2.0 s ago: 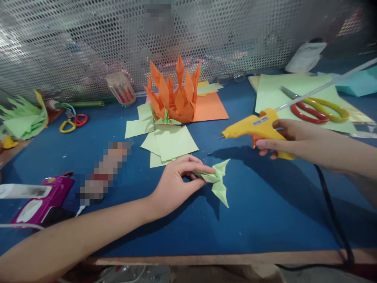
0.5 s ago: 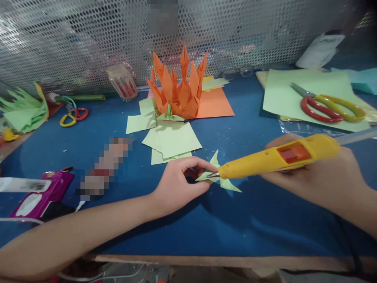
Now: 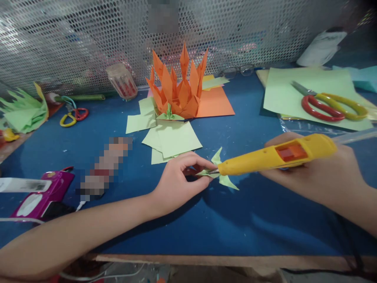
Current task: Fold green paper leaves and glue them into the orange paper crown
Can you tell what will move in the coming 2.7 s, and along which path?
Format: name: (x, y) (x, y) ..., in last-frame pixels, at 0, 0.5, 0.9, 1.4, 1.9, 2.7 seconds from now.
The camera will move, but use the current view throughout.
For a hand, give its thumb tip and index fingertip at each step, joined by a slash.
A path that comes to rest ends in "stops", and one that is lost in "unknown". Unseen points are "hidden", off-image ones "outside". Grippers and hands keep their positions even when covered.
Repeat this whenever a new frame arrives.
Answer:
yellow hot glue gun: (283, 156) (291, 152) (296, 150) (296, 150) (310, 148) (300, 148)
left hand: (209, 178)/(218, 172) (212, 172)/(208, 148) (210, 170)/(205, 146) (206, 168)/(204, 146) (205, 169)/(204, 154) (208, 171)/(206, 151)

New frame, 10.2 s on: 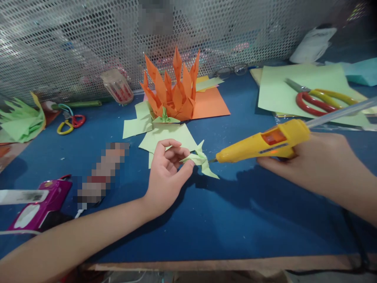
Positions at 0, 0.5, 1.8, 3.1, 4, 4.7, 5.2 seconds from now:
yellow hot glue gun: (271, 142) (267, 127) (265, 132) stops
folded green paper leaf: (201, 160) (203, 155) (191, 159) (194, 109) (182, 113) hidden hidden
orange paper crown: (171, 95) (171, 95) (171, 95) (171, 95) (166, 99) (168, 102) (167, 103)
left hand: (194, 164)/(178, 149) (194, 160)/(176, 147) (191, 156)/(167, 157) outside (199, 15)/(180, 64) (213, 13)/(189, 93) (216, 26)/(190, 99)
right hand: (260, 149)/(282, 154) (248, 144)/(288, 144) (194, 182)/(217, 179) (191, 108)/(195, 97) (178, 115)/(180, 107) unknown

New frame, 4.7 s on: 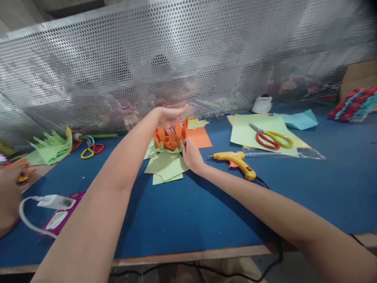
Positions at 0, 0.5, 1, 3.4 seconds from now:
left hand: (193, 105)/(184, 134) (194, 110)/(185, 138) (192, 112)/(183, 139) (192, 115)/(182, 139)

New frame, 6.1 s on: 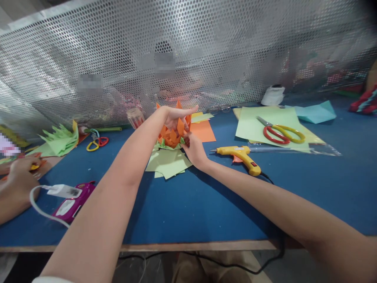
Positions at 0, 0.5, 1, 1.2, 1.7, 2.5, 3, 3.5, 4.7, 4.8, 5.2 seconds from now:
orange paper crown: hidden (174, 132) (175, 128) (175, 130) (169, 132) (160, 132) stops
light green paper square: (174, 163) (174, 163) (174, 163) (174, 163) (170, 166) (179, 167) (192, 183) (203, 179) (199, 178) stops
right hand: (178, 141)/(180, 135) (179, 141)/(181, 135) (178, 143)/(179, 136) (170, 151)/(170, 144) (169, 169)/(164, 159) (177, 172)/(176, 165) (196, 188)/(198, 186) (207, 176)/(217, 180) (205, 170)/(205, 171) stops

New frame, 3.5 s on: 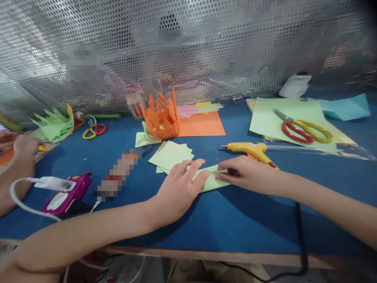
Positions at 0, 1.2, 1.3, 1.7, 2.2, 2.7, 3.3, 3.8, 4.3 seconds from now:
light green paper square: (211, 178) (206, 176) (206, 176) (204, 178) (202, 177) (207, 177) (209, 175) (205, 172) (207, 175)
left hand: (199, 185)/(205, 179) (218, 215)/(209, 185) (217, 216)/(209, 185) (216, 211)/(199, 188) (211, 210)/(197, 193) (211, 207)/(196, 197) (201, 188)/(201, 172) (191, 174)/(192, 179) (193, 184)/(197, 190)
right hand: (217, 176)/(228, 182) (214, 168)/(213, 169) (215, 169)/(215, 172) (215, 168)/(214, 171) (212, 181)/(201, 186) (232, 166)/(231, 179) (213, 172)/(204, 166) (219, 171)/(218, 175) (217, 192)/(218, 180)

